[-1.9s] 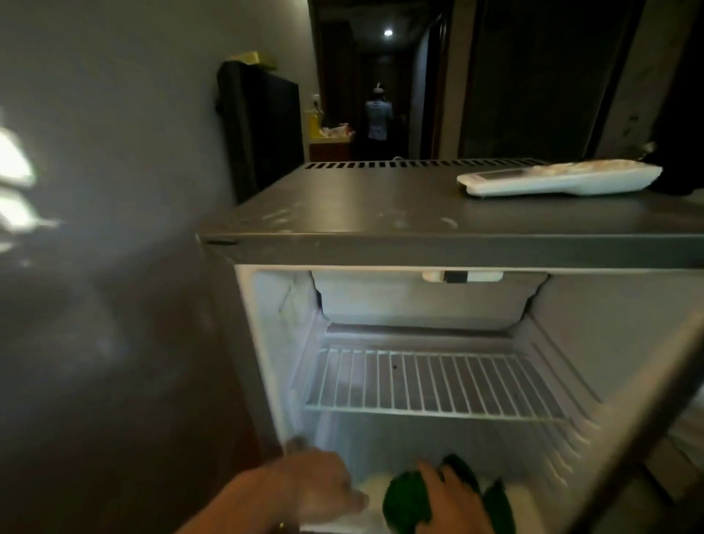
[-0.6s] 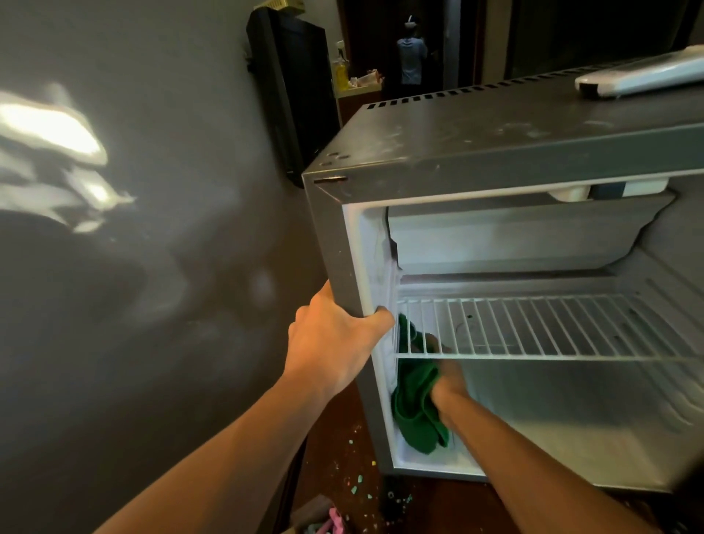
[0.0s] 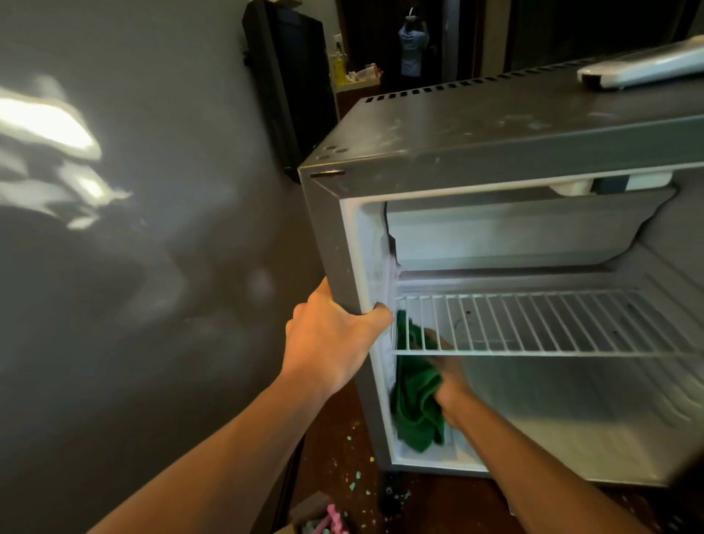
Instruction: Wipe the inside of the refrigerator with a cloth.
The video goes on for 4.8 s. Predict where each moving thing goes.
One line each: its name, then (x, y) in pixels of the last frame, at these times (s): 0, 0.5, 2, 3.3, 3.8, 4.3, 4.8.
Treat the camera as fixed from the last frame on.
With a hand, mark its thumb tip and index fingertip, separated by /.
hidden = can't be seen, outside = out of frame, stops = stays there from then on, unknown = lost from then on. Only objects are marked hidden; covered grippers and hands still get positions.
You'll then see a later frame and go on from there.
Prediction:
green cloth: (417, 391) (411, 381) (409, 335) (590, 330) (586, 332) (410, 284) (399, 312)
left hand: (380, 306)/(375, 303) (378, 311)/(372, 304) (386, 300)/(354, 278) (383, 294)/(352, 266) (379, 293)/(351, 271) (387, 302)/(359, 286) (388, 295)/(361, 274)
right hand: (417, 351)/(409, 348) (415, 338)/(412, 336) (387, 308)/(405, 266) (567, 300)/(590, 258) (569, 294)/(583, 261) (399, 228)/(408, 200) (381, 249)/(382, 229)

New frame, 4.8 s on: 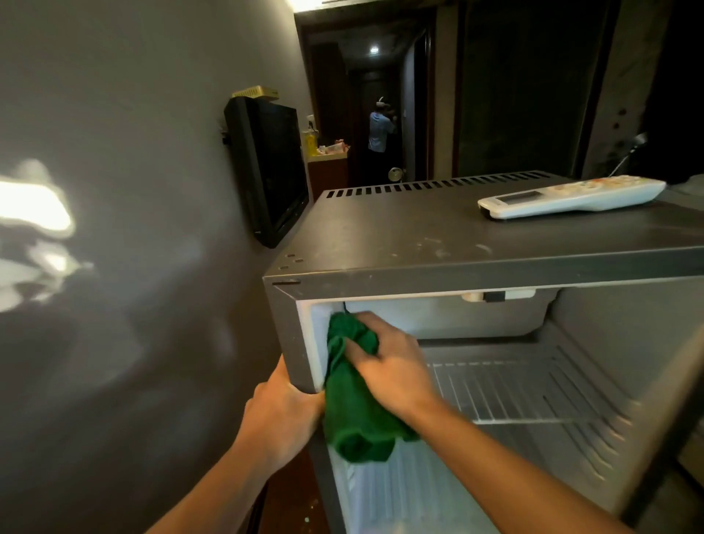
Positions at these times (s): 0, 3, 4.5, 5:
green cloth: (357, 394) (491, 298) (499, 301) (499, 337)
left hand: (347, 383)/(325, 359) (424, 381)/(406, 351) stops
right hand: (342, 339)/(344, 319) (484, 248)/(507, 233) (506, 269)/(550, 237) (492, 320)/(516, 310)

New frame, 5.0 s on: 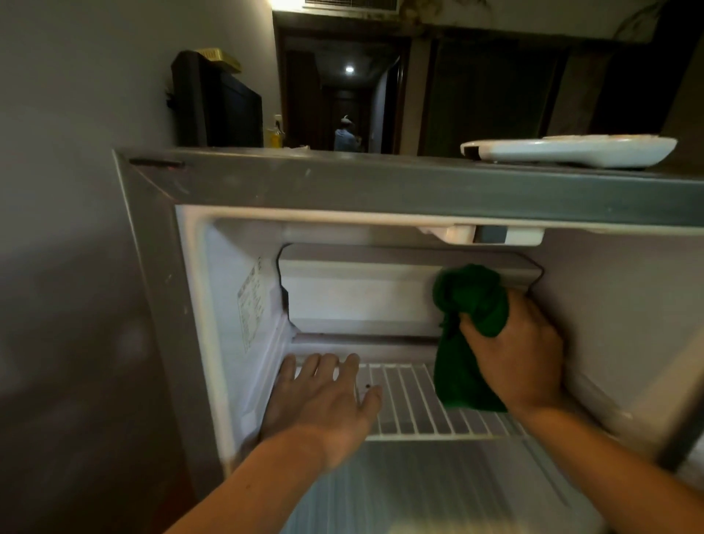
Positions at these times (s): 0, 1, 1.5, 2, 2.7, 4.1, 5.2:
green cloth: (469, 336) (402, 351) (453, 359) (447, 356) (577, 274) outside (386, 469)
left hand: (375, 382)/(357, 343) (373, 392)/(351, 348) (378, 385)/(358, 348) (373, 384)/(352, 345) (378, 383)/(351, 347) outside/(406, 515) outside
right hand: (463, 313)/(489, 305) (409, 331)/(405, 297) (435, 338)/(459, 330) (452, 363)/(423, 309) (540, 259)/(499, 233) outside/(457, 498) (359, 452)/(375, 419)

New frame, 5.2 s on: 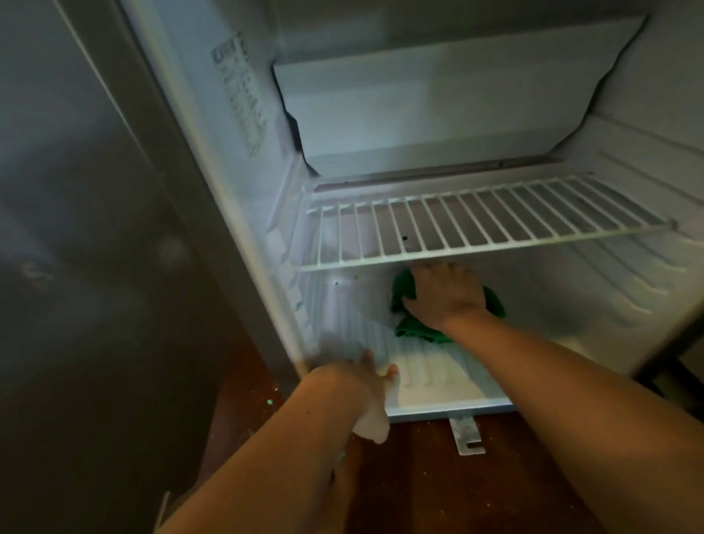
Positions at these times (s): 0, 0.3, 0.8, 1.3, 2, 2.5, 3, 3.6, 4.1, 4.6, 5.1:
green cloth: (431, 308) (427, 316) (381, 306) (520, 303) (492, 358) (490, 393) outside hidden hidden hidden hidden
left hand: (373, 428)/(399, 361) (372, 432)/(400, 361) (361, 420)/(400, 363) (366, 418)/(401, 362) (363, 427)/(399, 361) (364, 440)/(394, 363) unknown
right hand: (403, 295)/(416, 268) (410, 298)/(427, 278) (359, 290)/(362, 267) (492, 289)/(506, 281) (462, 337)/(466, 309) (464, 385)/(469, 342) outside unknown

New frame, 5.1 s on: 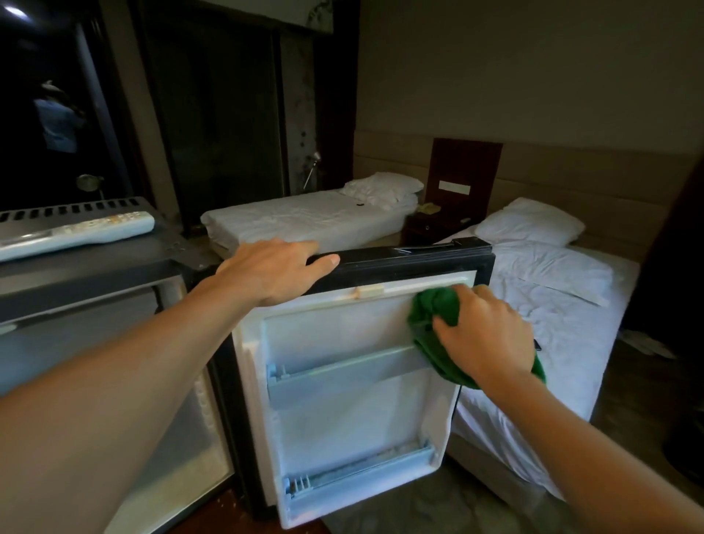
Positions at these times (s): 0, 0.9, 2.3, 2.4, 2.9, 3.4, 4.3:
green cloth: (449, 334) (447, 331) (448, 343) (446, 344) (333, 375) (344, 293) (479, 414)
mini fridge door with blue shelves: (357, 380) (365, 380) (363, 381) (361, 382) (355, 376) (350, 385) (354, 361)
left hand: (338, 253)/(315, 269) (336, 256)/(316, 262) (336, 258)/(315, 265) (336, 258)/(315, 265) (333, 249)/(316, 266) (294, 257)/(301, 282) (369, 375)/(352, 360)
right hand: (432, 311)/(450, 295) (434, 306)/(454, 293) (432, 318)/(442, 288) (427, 319)/(443, 293) (307, 351)/(311, 316) (323, 273)/(334, 239) (488, 398)/(526, 385)

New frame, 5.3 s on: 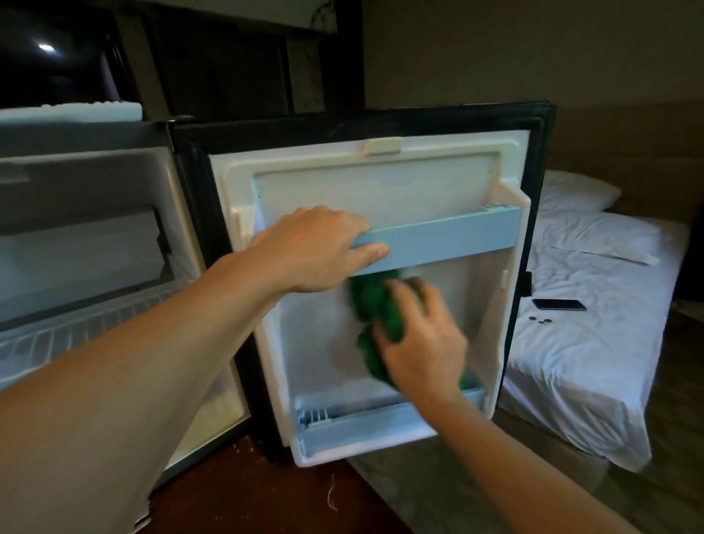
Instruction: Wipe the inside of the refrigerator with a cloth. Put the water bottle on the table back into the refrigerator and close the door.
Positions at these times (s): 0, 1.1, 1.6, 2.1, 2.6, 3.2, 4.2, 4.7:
green cloth: (380, 327) (422, 338) (420, 306) (322, 361) (372, 375) (160, 484) hidden hidden
mini fridge door with blue shelves: (380, 284) (376, 306) (371, 298) (371, 288) (379, 275) (288, 345) stops
left hand: (388, 246)/(349, 258) (389, 245)/(351, 258) (388, 242)/(352, 254) (389, 239)/(361, 246) (385, 239)/(356, 244) (46, 366)/(84, 325) unknown
right hand: (378, 318)/(390, 276) (424, 334)/(454, 309) (424, 294)/(455, 272) (312, 363)/(306, 334) (362, 383)/(360, 343) (144, 474)/(156, 406) unknown

